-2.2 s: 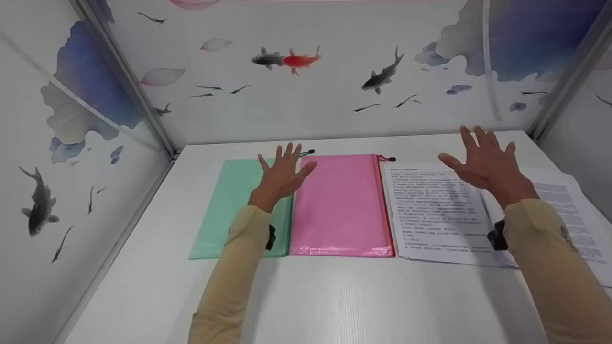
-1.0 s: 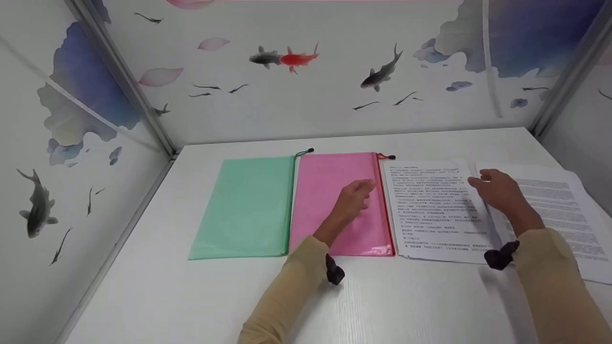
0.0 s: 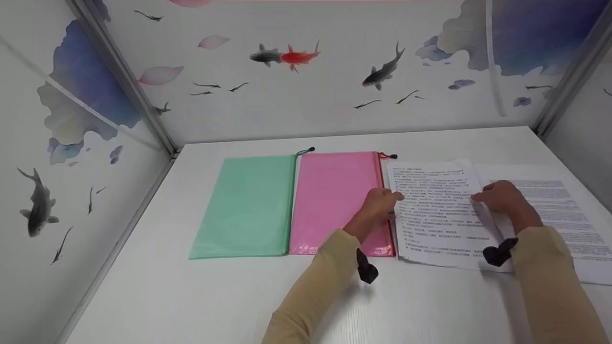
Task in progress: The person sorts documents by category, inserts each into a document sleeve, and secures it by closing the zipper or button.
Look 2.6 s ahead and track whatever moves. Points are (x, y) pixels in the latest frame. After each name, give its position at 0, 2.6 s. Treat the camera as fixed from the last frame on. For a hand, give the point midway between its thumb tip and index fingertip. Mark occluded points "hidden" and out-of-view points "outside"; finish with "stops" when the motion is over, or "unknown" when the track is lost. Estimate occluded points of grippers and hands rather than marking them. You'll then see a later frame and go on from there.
stack of papers with Chinese text: (443, 211) (460, 188)
left hand: (404, 196) (383, 205)
right hand: (484, 194) (508, 183)

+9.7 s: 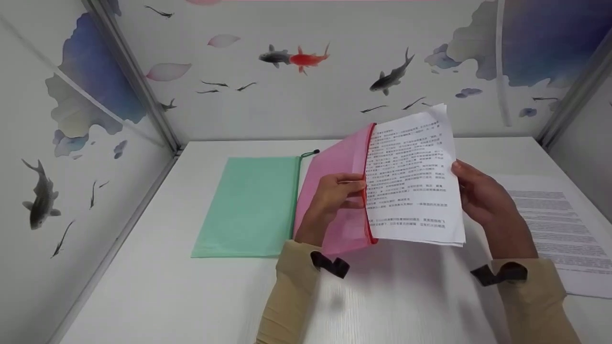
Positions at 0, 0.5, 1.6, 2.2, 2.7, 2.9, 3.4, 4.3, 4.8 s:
stack of papers with Chinese text: hidden (397, 183) (382, 187) (379, 187) (377, 187) (376, 188) (374, 189) (368, 190) (364, 191)

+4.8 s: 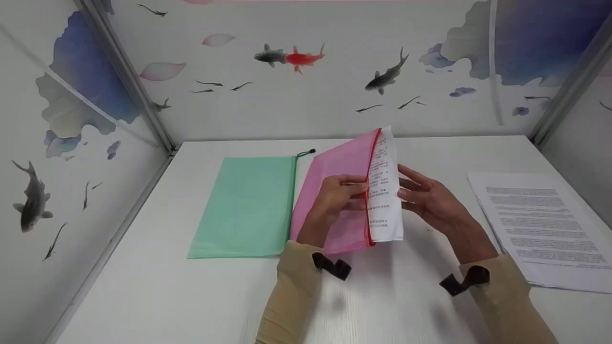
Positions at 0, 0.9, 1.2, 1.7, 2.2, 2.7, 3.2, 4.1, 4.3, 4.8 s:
stack of papers with Chinese text: (361, 189) (356, 190) (354, 191) (351, 191) (348, 191) (347, 191) (343, 191) (338, 191) stops
right hand: (399, 179) (393, 182) (391, 183) (388, 185) (386, 188) (385, 190) (380, 195) (373, 202) (374, 203) (379, 197)

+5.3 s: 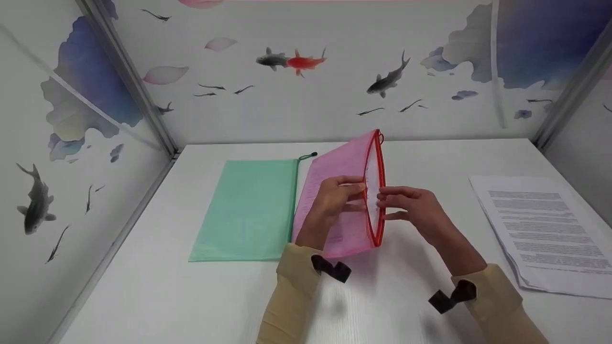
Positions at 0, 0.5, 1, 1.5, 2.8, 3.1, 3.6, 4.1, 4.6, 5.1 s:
pink zipper document pouch: (332, 195) (330, 193) (332, 194) (333, 194) (344, 204) (347, 206) (347, 209) (343, 211) stops
stack of papers with Chinese text: (338, 194) (335, 193) (335, 194) (336, 194) (343, 203) (346, 205) (346, 207) (342, 209) stops
left hand: (369, 183) (366, 181) (366, 181) (367, 183) (388, 213) (390, 219) (390, 230) (394, 231) (402, 193) (408, 173)
right hand: (385, 194) (395, 166) (387, 138) (383, 124) (382, 134) (389, 140) (389, 142) (382, 147) stops

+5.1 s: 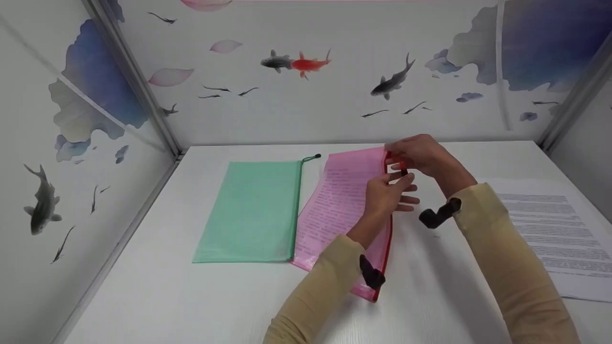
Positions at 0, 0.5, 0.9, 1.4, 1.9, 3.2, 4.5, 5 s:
pink zipper document pouch: (347, 216) (348, 216) (348, 215) (349, 213) (352, 205) (355, 204) (371, 193) (374, 191)
stack of papers with Chinese text: (346, 214) (347, 214) (347, 214) (348, 212) (351, 204) (354, 203) (370, 193) (373, 191)
left hand: (413, 176) (412, 171) (416, 170) (411, 181) (408, 189) (403, 216) (405, 243) (406, 256)
right hand: (389, 152) (390, 151) (390, 150) (393, 146) (397, 137) (402, 134) (425, 122) (427, 119)

